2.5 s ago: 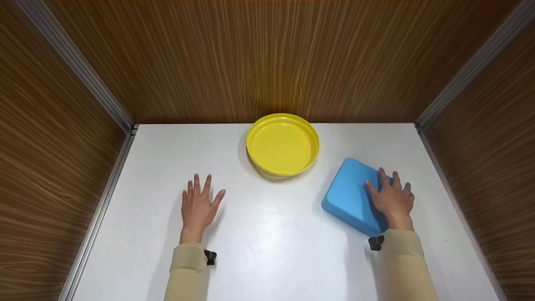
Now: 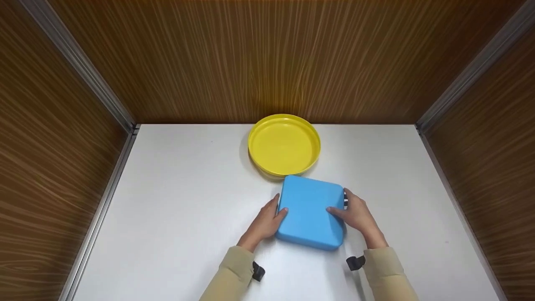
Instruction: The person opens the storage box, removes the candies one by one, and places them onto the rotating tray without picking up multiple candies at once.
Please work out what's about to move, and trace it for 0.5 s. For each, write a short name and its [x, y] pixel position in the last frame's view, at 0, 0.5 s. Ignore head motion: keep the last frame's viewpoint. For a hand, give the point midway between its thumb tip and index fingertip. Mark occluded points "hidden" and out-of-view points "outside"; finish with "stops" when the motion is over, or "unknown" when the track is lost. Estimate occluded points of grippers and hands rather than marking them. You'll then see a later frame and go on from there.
blue square box lid: [311, 210] [297, 211]
blue square storage box: [310, 214] [297, 215]
left hand: [286, 198] [273, 199]
right hand: [341, 195] [325, 194]

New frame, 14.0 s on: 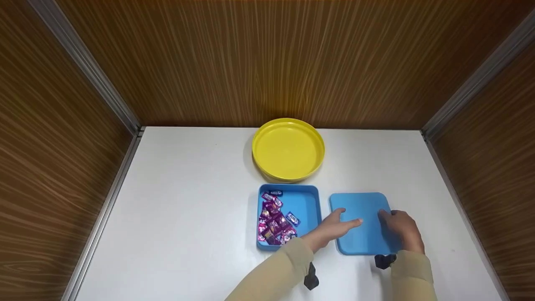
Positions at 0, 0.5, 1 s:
left hand: [357, 213] [357, 211] [349, 205]
right hand: [392, 210] [393, 206] [385, 196]

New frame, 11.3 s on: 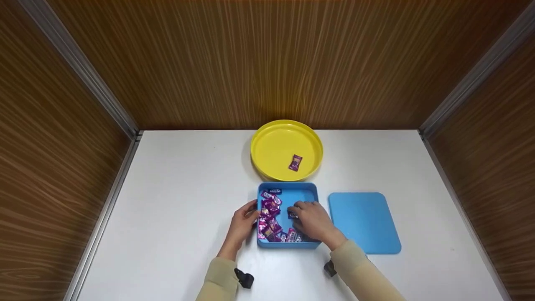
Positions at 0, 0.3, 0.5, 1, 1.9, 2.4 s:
purple and white wrapped candy: [292, 216] [292, 215] [293, 215] [294, 214] [296, 211] [297, 198]
right hand: [294, 214] [296, 212] [299, 210] [299, 210] [297, 209] [298, 196]

